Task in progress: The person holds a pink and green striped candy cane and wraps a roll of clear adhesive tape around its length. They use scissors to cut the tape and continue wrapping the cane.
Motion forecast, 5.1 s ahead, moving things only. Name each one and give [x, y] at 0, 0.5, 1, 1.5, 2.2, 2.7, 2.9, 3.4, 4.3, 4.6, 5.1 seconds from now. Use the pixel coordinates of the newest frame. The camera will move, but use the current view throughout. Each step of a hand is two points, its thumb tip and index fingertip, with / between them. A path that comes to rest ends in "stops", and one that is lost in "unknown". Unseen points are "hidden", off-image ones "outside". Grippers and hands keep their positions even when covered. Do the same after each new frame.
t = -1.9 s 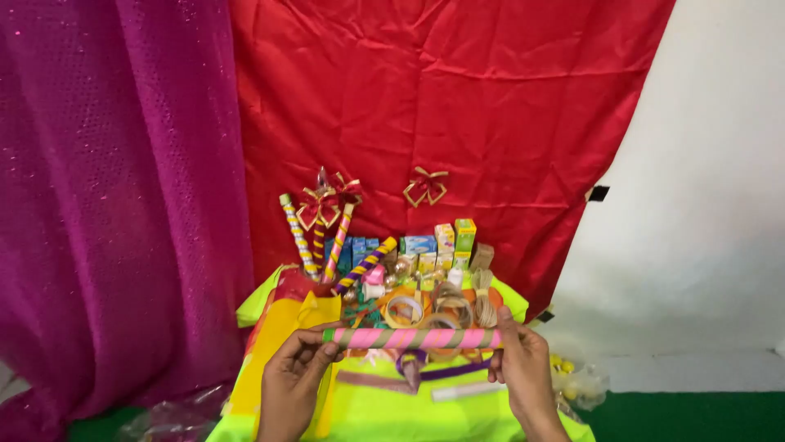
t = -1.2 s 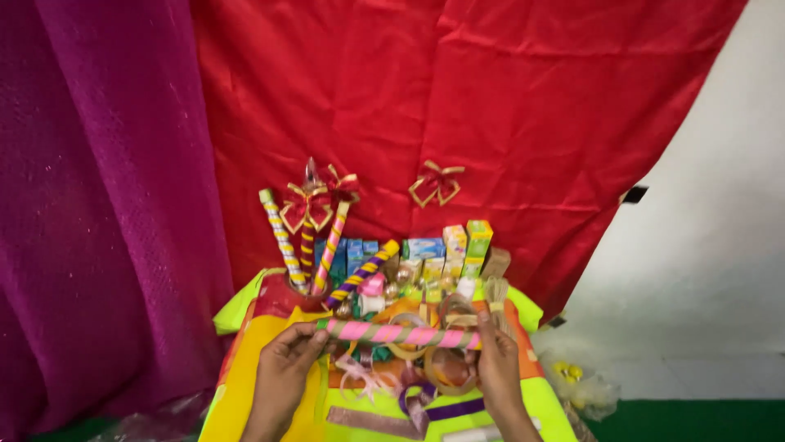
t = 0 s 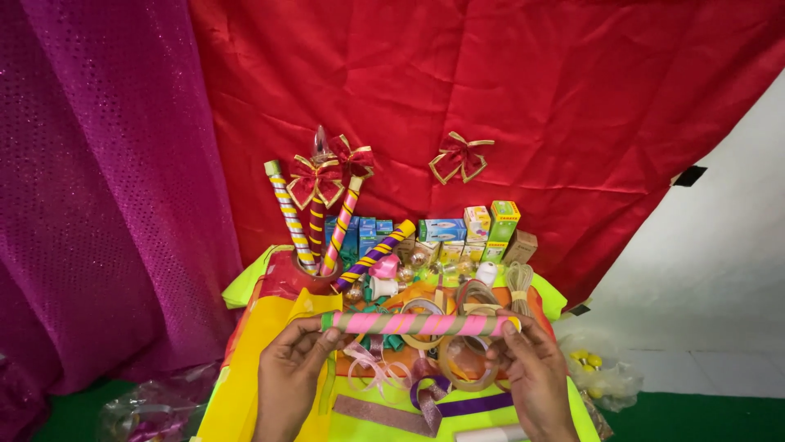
pink and green striped candy cane stick: [421, 324] [423, 326] [429, 328] [433, 331] [434, 336] [436, 339] [436, 339] [431, 326] [440, 332] stops
left hand: [336, 335]/[333, 325] [339, 337]/[336, 333] [349, 343]/[346, 325] [353, 349]/[350, 327] [358, 355]/[357, 323] [362, 357]/[365, 325] [357, 357]/[367, 330] [350, 350]/[354, 326] [361, 354]/[363, 328] stops
right hand: [506, 326]/[498, 310] [509, 327]/[501, 310] [516, 322]/[506, 306] [523, 322]/[512, 310] [527, 318]/[517, 325] [524, 315]/[517, 330] [526, 314]/[515, 323] [518, 321]/[521, 310] [529, 318]/[531, 319] [527, 319]/[520, 306] [532, 317]/[528, 328]

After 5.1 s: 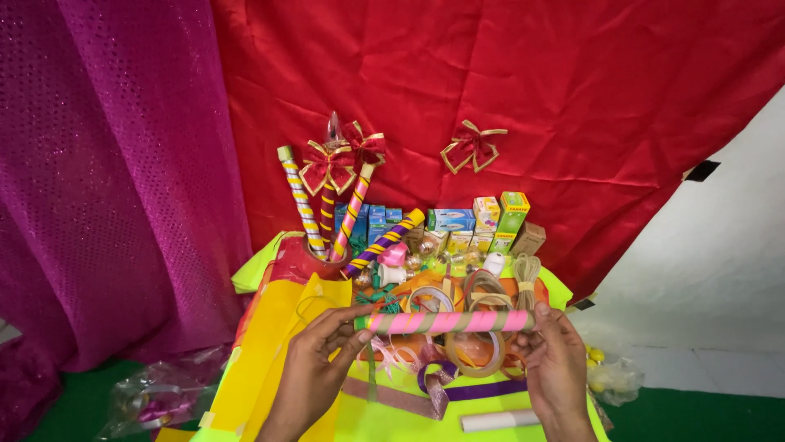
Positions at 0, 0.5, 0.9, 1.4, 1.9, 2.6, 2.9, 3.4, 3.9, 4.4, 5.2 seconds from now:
left hand: [369, 335]/[374, 310] [368, 336]/[378, 310] [366, 332]/[372, 311] [368, 333]/[370, 311] [373, 337]/[371, 307] [376, 342]/[374, 313] [368, 336]/[364, 313] [364, 332]/[358, 307] [369, 335]/[365, 308] [370, 335]/[367, 308] [369, 337]/[378, 318]
right hand: [542, 305]/[537, 316] [539, 304]/[537, 313] [536, 306]/[532, 312] [529, 305]/[523, 314] [526, 306]/[517, 323] [524, 301]/[512, 309] [534, 301]/[517, 331] [516, 314]/[519, 294] [519, 310]/[519, 297] [522, 310]/[521, 306] [528, 305]/[524, 323]

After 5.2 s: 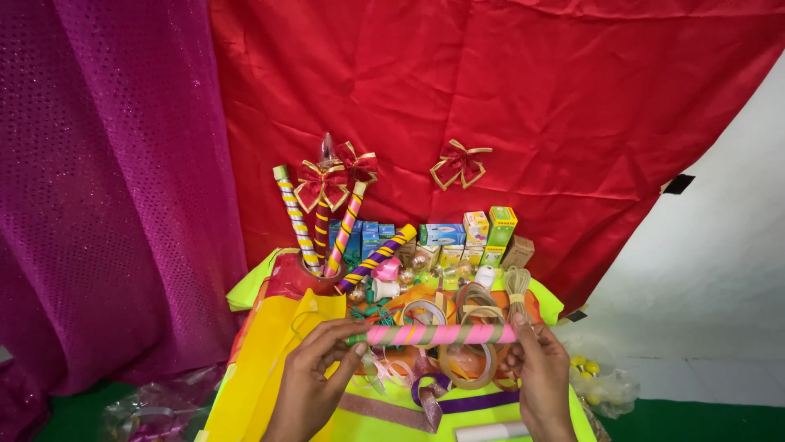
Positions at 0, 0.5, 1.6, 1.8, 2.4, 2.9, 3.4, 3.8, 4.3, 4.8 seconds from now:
pink and green striped candy cane stick: [435, 334] [436, 337] [434, 338] [438, 338] [426, 321] [433, 328] [434, 327] [434, 329] stops
left hand: [363, 349]/[372, 331] [359, 353]/[371, 336] [368, 356]/[367, 340] [370, 356]/[371, 339] [347, 339]/[344, 323] [362, 352]/[358, 327] [363, 350]/[362, 319] [362, 347]/[362, 314] [363, 351]/[363, 323] [363, 350]/[365, 330]
right hand: [517, 316]/[513, 334] [516, 315]/[521, 345] [515, 316]/[517, 349] [517, 315]/[521, 348] [504, 323]/[511, 299] [509, 324]/[512, 303] [515, 321]/[513, 309] [518, 320]/[512, 314] [516, 317]/[513, 324] [510, 315]/[510, 335]

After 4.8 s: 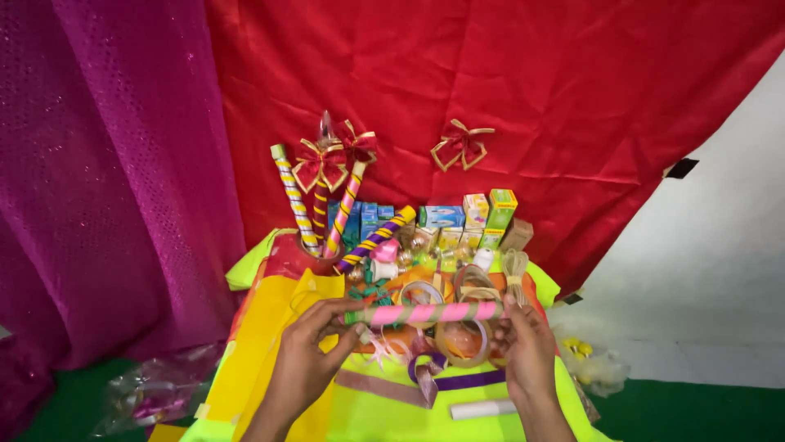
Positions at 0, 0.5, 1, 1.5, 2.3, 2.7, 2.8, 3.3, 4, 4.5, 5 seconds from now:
pink and green striped candy cane stick: [428, 313] [430, 315] [429, 317] [430, 317] [436, 410] outside outside [427, 417] [410, 361] stops
left hand: [361, 329]/[364, 310] [361, 331]/[366, 306] [361, 332]/[368, 307] [365, 333]/[368, 309] [409, 389]/[417, 340] [393, 397]/[387, 378] [384, 391]/[378, 376] [401, 369]/[405, 353] [399, 351]/[393, 318] [414, 356]/[410, 341] unknown
right hand: [508, 296]/[507, 315] [507, 295]/[505, 322] [504, 295]/[509, 329] [508, 291]/[509, 330] [419, 405]/[414, 385] [405, 403]/[411, 381] [396, 401]/[402, 378] [417, 356]/[419, 357] [410, 349]/[407, 326] [414, 336]/[409, 319] [413, 342]/[410, 328]

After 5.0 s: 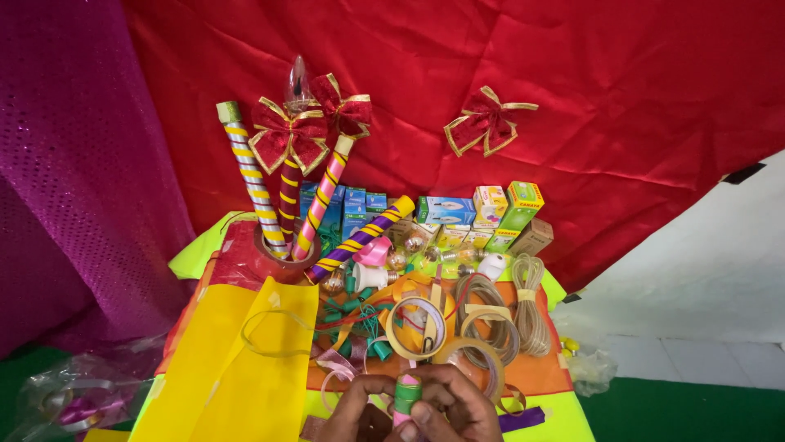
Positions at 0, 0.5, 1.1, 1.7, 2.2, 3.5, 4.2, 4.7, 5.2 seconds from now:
pink and green striped candy cane stick: [404, 425] [395, 427] [408, 435] outside outside outside outside outside outside
right hand: [412, 403]/[406, 374] [416, 406]/[414, 377] [434, 413]/[436, 399] [434, 404]/[436, 391] [427, 403]/[429, 391] [434, 412]/[433, 394] [424, 407]/[427, 387] [412, 406]/[415, 388] [415, 407]/[427, 397]

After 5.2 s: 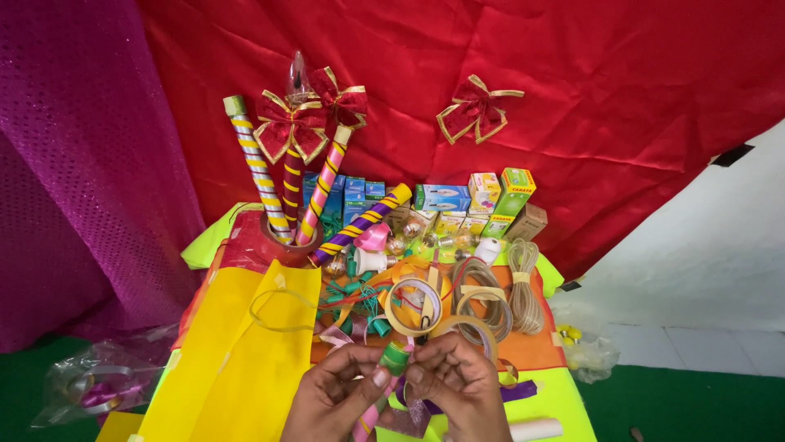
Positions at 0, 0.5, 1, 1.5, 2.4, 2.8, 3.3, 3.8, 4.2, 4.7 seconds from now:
pink and green striped candy cane stick: [365, 424] [362, 424] [316, 394] [312, 401] [333, 412] [332, 411] [341, 424] [332, 419] [313, 417] outside
pale yellow masking tape roll: [412, 306] [412, 306] [412, 306] [412, 306] [407, 315] [391, 320] [397, 321] [438, 309] stops
left hand: [386, 376]/[393, 361] [382, 370]/[396, 372] [323, 332]/[340, 335] [317, 325]/[339, 338] [340, 336]/[356, 346] [340, 338]/[353, 350] [356, 351]/[368, 366] [347, 348]/[360, 359] [320, 339]/[336, 351] [335, 354]/[351, 372]
right hand: [408, 371]/[419, 362] [415, 371]/[429, 368] [428, 347]/[431, 338] [492, 320]/[490, 312] [421, 340]/[412, 334] [418, 345]/[415, 336] [407, 357]/[404, 333] [455, 337]/[440, 320] [492, 353]/[484, 341] [473, 391]/[458, 372]

